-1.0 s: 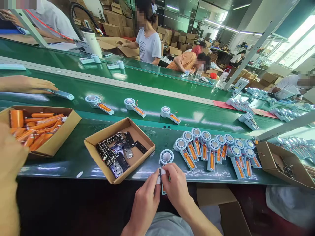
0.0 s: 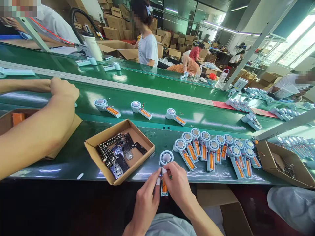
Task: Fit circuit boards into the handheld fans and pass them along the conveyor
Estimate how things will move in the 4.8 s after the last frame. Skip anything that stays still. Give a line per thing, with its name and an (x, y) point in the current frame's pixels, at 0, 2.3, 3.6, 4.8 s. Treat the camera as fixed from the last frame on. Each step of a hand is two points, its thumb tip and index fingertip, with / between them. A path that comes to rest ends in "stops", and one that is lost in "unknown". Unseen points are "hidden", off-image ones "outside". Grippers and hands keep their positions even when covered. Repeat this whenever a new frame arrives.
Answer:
light blue handheld fan: (166, 168) hidden (162, 166) (167, 156)
black circuit board: (160, 176) (177, 180) (166, 178) (168, 162)
right hand: (166, 172)/(161, 173) (169, 172)/(173, 163) (165, 181)/(164, 178) (170, 171)/(170, 154)

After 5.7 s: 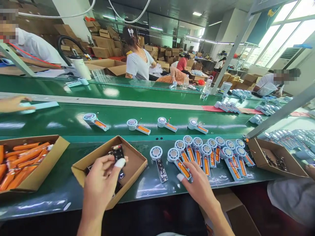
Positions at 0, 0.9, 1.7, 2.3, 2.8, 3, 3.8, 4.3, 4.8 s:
light blue handheld fan: (178, 162) (177, 172) (176, 175) stops
black circuit board: (117, 156) (160, 183) (164, 182) (163, 178) (160, 181) (160, 181) (166, 183) stops
left hand: (124, 161)/(121, 156) (162, 185)/(156, 176) (172, 182)/(172, 183) (172, 175)/(174, 177) (171, 180)/(170, 181) (170, 179)/(168, 182) (167, 185)/(170, 187) (164, 188)/(169, 184) (164, 186)/(170, 185)
right hand: (184, 172)/(182, 166) (180, 184)/(180, 191) (179, 181)/(172, 179) (177, 187)/(169, 187) (175, 185)/(166, 184) (175, 184)/(167, 184) (175, 182)/(171, 185) (175, 180)/(170, 183) (173, 178)/(169, 180)

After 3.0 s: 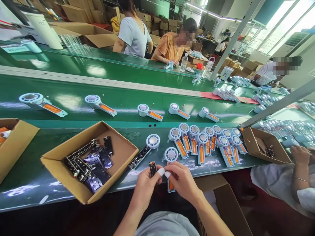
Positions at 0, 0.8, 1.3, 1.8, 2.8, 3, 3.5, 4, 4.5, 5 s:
black circuit board: (153, 170) (160, 171) (161, 171) (160, 172) (157, 175) (155, 172) (156, 171) (158, 171) (153, 176) (155, 175)
left hand: (164, 168)/(162, 170) (160, 174)/(164, 175) (158, 177)/(163, 172) (157, 175)/(164, 174) (156, 178)/(160, 172) (154, 176)/(157, 169) (163, 172)/(163, 176) (158, 173)/(159, 167) (157, 174)/(162, 168) (156, 175)/(160, 165)
right hand: (169, 172)/(161, 172) (169, 171)/(165, 174) (169, 169)/(164, 172) (167, 167)/(163, 169) (168, 165)/(162, 165) (167, 169)/(158, 170) (166, 174)/(159, 174) (166, 166)/(161, 168) (166, 166)/(160, 166) (172, 170)/(168, 164)

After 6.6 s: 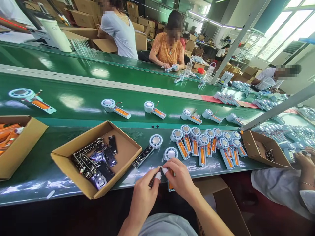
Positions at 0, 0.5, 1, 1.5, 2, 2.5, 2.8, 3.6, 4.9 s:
black circuit board: (156, 176) (158, 176) (157, 174) (181, 184) (179, 185) (182, 170) (168, 188) (174, 179) (172, 167)
left hand: (157, 175)/(162, 169) (158, 175)/(165, 169) (159, 173)/(167, 169) (170, 169)/(170, 165) (167, 171)/(167, 163) (164, 168)/(163, 162) (166, 171)/(166, 166) (166, 175)/(165, 164) (165, 166)/(167, 163)
right hand: (167, 169)/(161, 171) (169, 169)/(163, 170) (166, 166)/(161, 168) (174, 169)/(173, 169) (178, 167)/(177, 167) (178, 171)/(176, 163) (170, 189)/(171, 194) (173, 170)/(175, 184) (173, 178)/(175, 158)

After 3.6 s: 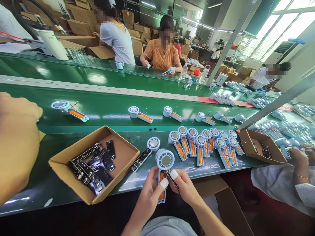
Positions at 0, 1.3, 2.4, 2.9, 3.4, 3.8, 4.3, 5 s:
light blue handheld fan: (147, 153) (147, 153) (150, 116) (165, 93) (185, 103) stops
light blue handheld fan: (163, 171) (164, 165) hidden (168, 82) (189, 101) stops
black circuit board: (172, 180) (170, 169) hidden hidden hidden hidden hidden hidden
light blue handheld fan: (172, 114) (172, 114) (172, 114) (172, 114) (183, 103) (157, 105) (121, 101) (144, 108)
light blue handheld fan: (140, 115) (140, 115) (140, 115) (140, 115) (140, 115) (148, 108) (101, 100) hidden
light blue handheld fan: (69, 110) (69, 110) (69, 110) (69, 110) (69, 110) (69, 110) (81, 102) hidden
left hand: (164, 177)/(163, 165) (162, 168)/(165, 165) (141, 161)/(149, 158) unknown
right hand: (170, 171)/(173, 186) (171, 180)/(173, 160) (162, 131)/(164, 129) (169, 108)/(171, 105) (181, 117)/(182, 114) (156, 114)/(157, 111) (119, 111)/(123, 108) (137, 122)/(143, 123)

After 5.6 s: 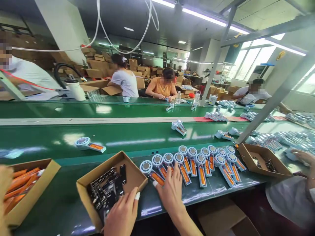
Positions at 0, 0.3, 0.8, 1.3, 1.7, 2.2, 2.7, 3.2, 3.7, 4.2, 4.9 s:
light blue handheld fan: (171, 164) (160, 165) stops
light blue handheld fan: (161, 167) (145, 171) (157, 188) (159, 183) (158, 183) (156, 188) (156, 187) (157, 188) (157, 188) (157, 189) (155, 191)
black circuit board: hidden hidden hidden (117, 169) (148, 208) (149, 205) (150, 203) (152, 202) (152, 201) (152, 205) (147, 208)
left hand: (132, 198)/(137, 190) (128, 202)/(135, 206) (129, 175)/(125, 175) (116, 174)/(119, 172) (150, 208)/(148, 201) (153, 200)/(155, 201) unknown
right hand: (160, 183)/(167, 169) (159, 184)/(157, 174) (169, 200)/(166, 194) (167, 199)/(159, 195) (160, 196)/(155, 199) (162, 200)/(154, 198) (158, 197)/(154, 202) (160, 199)/(157, 206) (158, 199)/(154, 205) (158, 199)/(150, 202) (161, 198)/(155, 202)

